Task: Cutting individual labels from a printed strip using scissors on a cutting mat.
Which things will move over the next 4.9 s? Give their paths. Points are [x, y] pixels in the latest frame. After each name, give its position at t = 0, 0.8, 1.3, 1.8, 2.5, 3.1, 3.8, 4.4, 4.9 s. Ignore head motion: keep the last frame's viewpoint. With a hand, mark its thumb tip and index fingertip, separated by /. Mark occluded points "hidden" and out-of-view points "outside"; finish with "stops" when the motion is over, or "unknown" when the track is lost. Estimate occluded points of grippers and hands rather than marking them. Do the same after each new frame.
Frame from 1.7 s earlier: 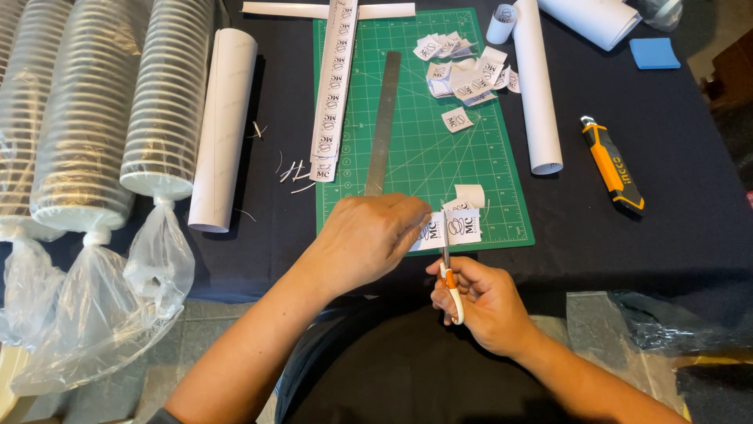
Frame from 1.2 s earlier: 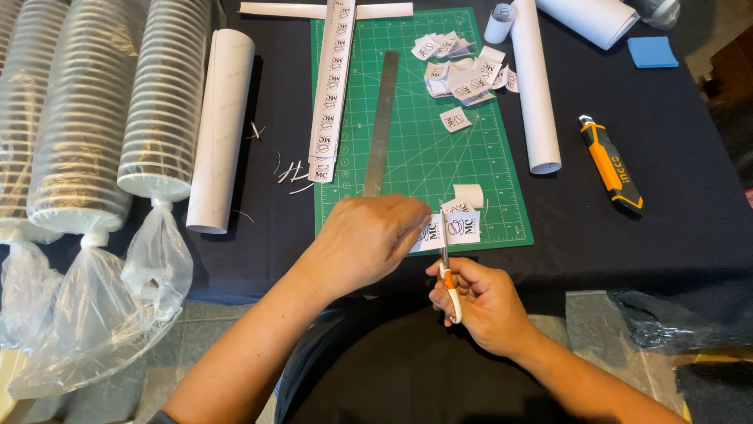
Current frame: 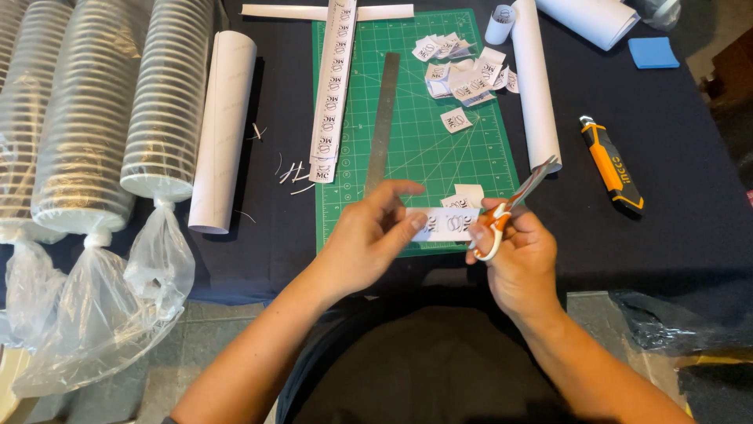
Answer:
orange and white scissors: [504, 212] [454, 268] [453, 269] [452, 270] [451, 272] [449, 273] [485, 228] [468, 245] [449, 283]
short printed label strip: [441, 224] [445, 224] [443, 227] [443, 227] [439, 228] [427, 229] [440, 251] [444, 242] [421, 244]
left hand: [416, 222]/[420, 194] [422, 225]/[423, 235] [420, 225]/[418, 239] [419, 226]/[417, 239] [421, 226]/[417, 241] [419, 226]/[417, 241] [437, 240]/[434, 210] [439, 235]/[439, 241] [421, 232]/[415, 238]
right hand: [473, 227]/[484, 203] [438, 291]/[432, 266] [437, 292]/[430, 269] [436, 294]/[430, 270] [435, 295]/[431, 273] [434, 294]/[431, 275] [452, 248]/[464, 223] [433, 262]/[444, 239] [436, 307]/[428, 284]

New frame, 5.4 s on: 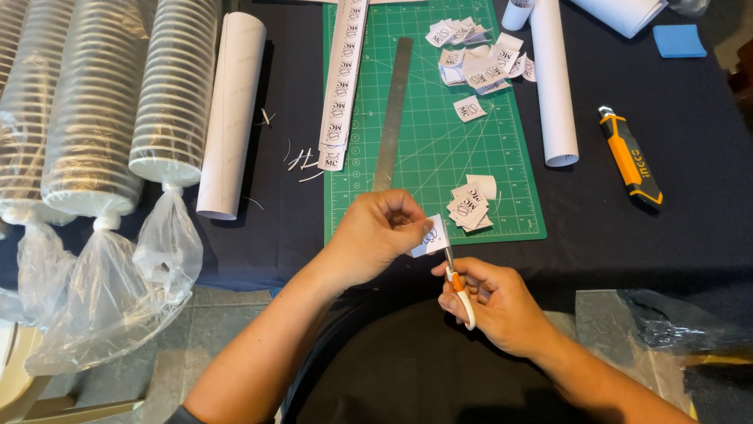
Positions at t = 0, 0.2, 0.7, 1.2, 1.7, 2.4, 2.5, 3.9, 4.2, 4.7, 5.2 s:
orange and white scissors: [456, 277] [454, 275] [452, 276] [450, 277] [449, 276] [434, 254] [430, 251] [581, 196] stops
short printed label strip: [431, 237] [429, 237] [428, 237] [427, 237] [428, 248] [410, 226] [406, 221] [487, 110] hidden hidden hidden
small pile of cut labels: [472, 204] [472, 204] [472, 204] [472, 204] [472, 204] [472, 204] [472, 204] [485, 199] [487, 124] [468, 82] [468, 82]
left hand: [434, 225]/[422, 231] [432, 225]/[421, 231] [432, 225]/[419, 231] [431, 225]/[419, 231] [435, 236]/[421, 240] [408, 216]/[409, 217] [409, 211]/[407, 214] [475, 238]/[478, 179] [482, 148]/[469, 125] [502, 208]/[496, 205] [422, 260]/[407, 211]
right hand: [442, 302]/[434, 276] [440, 300]/[433, 276] [439, 302]/[432, 278] [436, 301]/[433, 283] [435, 301]/[432, 280] [421, 277]/[419, 266] [417, 272]/[415, 263] [557, 202]/[556, 192] [556, 204]/[554, 192] [564, 203]/[559, 192] [562, 209]/[559, 194]

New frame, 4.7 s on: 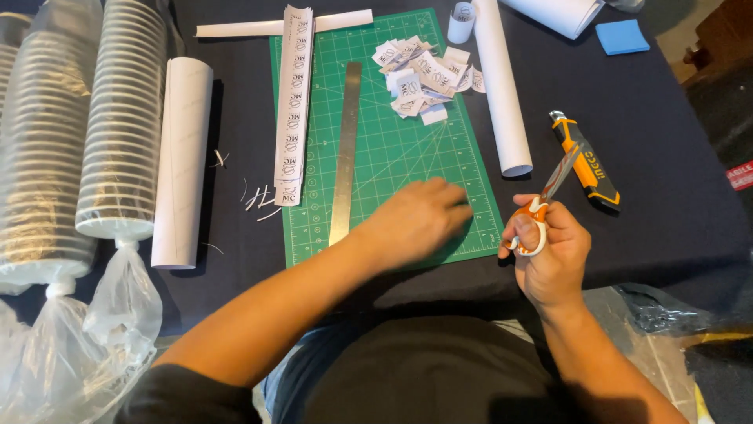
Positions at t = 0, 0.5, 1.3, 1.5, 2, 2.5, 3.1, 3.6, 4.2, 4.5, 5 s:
orange and white scissors: [541, 205] [539, 207] [528, 206] [530, 206] [527, 212] [526, 213] [524, 214] [525, 213] [526, 213] [524, 216] [519, 214]
steel ruler: [347, 154] [347, 154] [333, 159] [329, 164] [329, 164] [340, 146] [329, 133] [231, 77] [230, 85] stops
long printed label strip: hidden hidden hidden hidden hidden hidden hidden hidden [297, 100] [291, 100] [370, 169]
long printed label strip: hidden hidden hidden hidden hidden hidden hidden hidden [292, 106] [292, 105] [368, 184]
left hand: [463, 224]/[457, 221] [388, 286]/[367, 238] [339, 293]/[333, 266] [323, 308]/[315, 279] [288, 282]/[275, 252] [300, 223]/[296, 226] [282, 198]/[289, 218] [236, 123]/[239, 140] [299, 129]/[281, 131] [277, 117]/[272, 130] [327, 194]/[333, 185]
right hand: [519, 216]/[516, 203] [518, 222]/[516, 205] [505, 222]/[510, 205] [506, 223]/[510, 205] [503, 224]/[506, 206] [503, 225]/[506, 207] [502, 228]/[504, 209] [502, 226]/[506, 207] [502, 227]/[505, 206] [500, 225]/[504, 207] [494, 226]/[502, 205]

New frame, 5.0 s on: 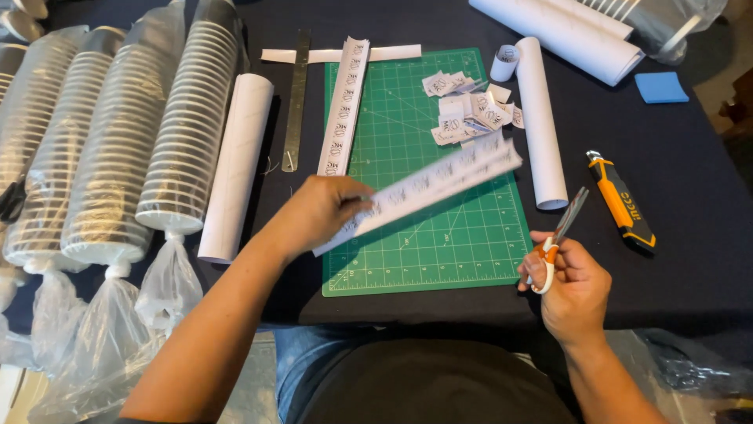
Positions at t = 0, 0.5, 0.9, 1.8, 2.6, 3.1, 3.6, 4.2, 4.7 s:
orange and white scissors: [553, 246] [553, 247] [553, 247] [563, 229] [501, 245] [492, 306] stops
long printed label strip: [412, 188] [414, 202] [411, 203] [414, 216] [363, 256] [369, 263] stops
left hand: [369, 208]/[375, 200] [383, 202]/[380, 198] [423, 199]/[412, 196] [412, 208]/[424, 205] [439, 244]/[428, 245] [454, 244]/[431, 255] stops
right hand: [527, 255]/[535, 236] [528, 256]/[535, 237] [529, 254]/[535, 236] [536, 236]/[546, 218] [477, 255]/[485, 237] [476, 325]/[469, 304] stops

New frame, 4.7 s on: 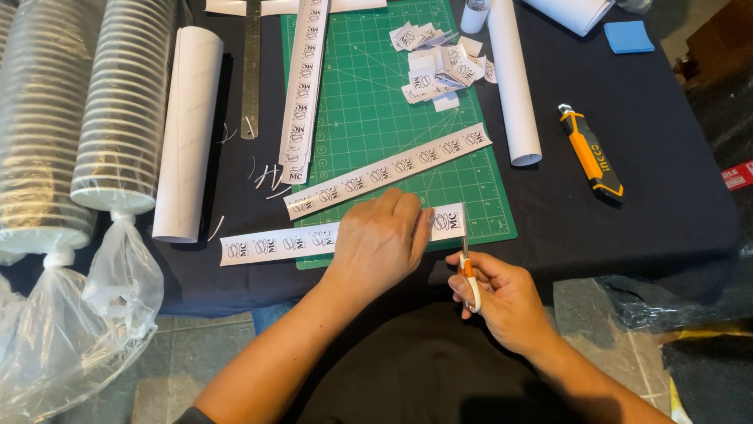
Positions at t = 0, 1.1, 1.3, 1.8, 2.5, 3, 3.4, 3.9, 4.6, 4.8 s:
orange and white scissors: [467, 263] [470, 271] [454, 274] [456, 269] stops
long printed label strip: [342, 236] [340, 232] [351, 229] [361, 234] [363, 235] [363, 235] [361, 235] [361, 235] [360, 236] [346, 237]
left hand: [429, 208]/[407, 225] [397, 214]/[399, 219] [412, 211]/[425, 196] [426, 220]/[436, 207] [425, 222]/[434, 213] stops
right hand: [452, 283]/[446, 263] [456, 290]/[447, 276] [440, 295]/[433, 278] [441, 289]/[435, 273] stops

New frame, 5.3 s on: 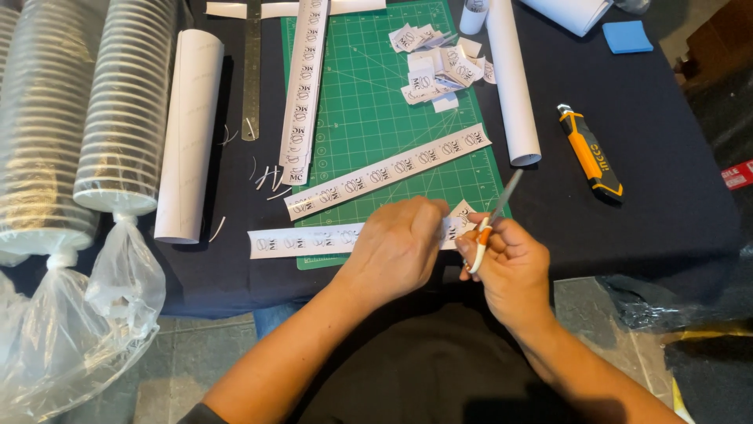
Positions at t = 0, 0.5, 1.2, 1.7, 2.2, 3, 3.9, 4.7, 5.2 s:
orange and white scissors: [486, 231] [474, 271] [459, 270] [460, 268] [458, 268] [457, 265] [465, 273] [458, 269] [457, 266]
long printed label strip: [356, 239] [369, 221] [384, 231] [384, 231] [383, 230] [364, 234] [388, 223] [398, 231] [397, 230]
left hand: [439, 225]/[433, 228] [416, 202]/[400, 216] [431, 216]/[413, 231] [431, 216]/[413, 230] [430, 215]/[412, 229] [427, 214]/[410, 229] [417, 208]/[400, 219] [428, 218]/[408, 232] [427, 214]/[407, 229]
right hand: [458, 242]/[468, 219] [459, 291]/[449, 272] [443, 290]/[438, 270] [443, 289]/[437, 268] [443, 290]/[438, 270] [444, 288]/[440, 267] [450, 293]/[440, 271] [443, 290]/[434, 268] [442, 289]/[435, 266]

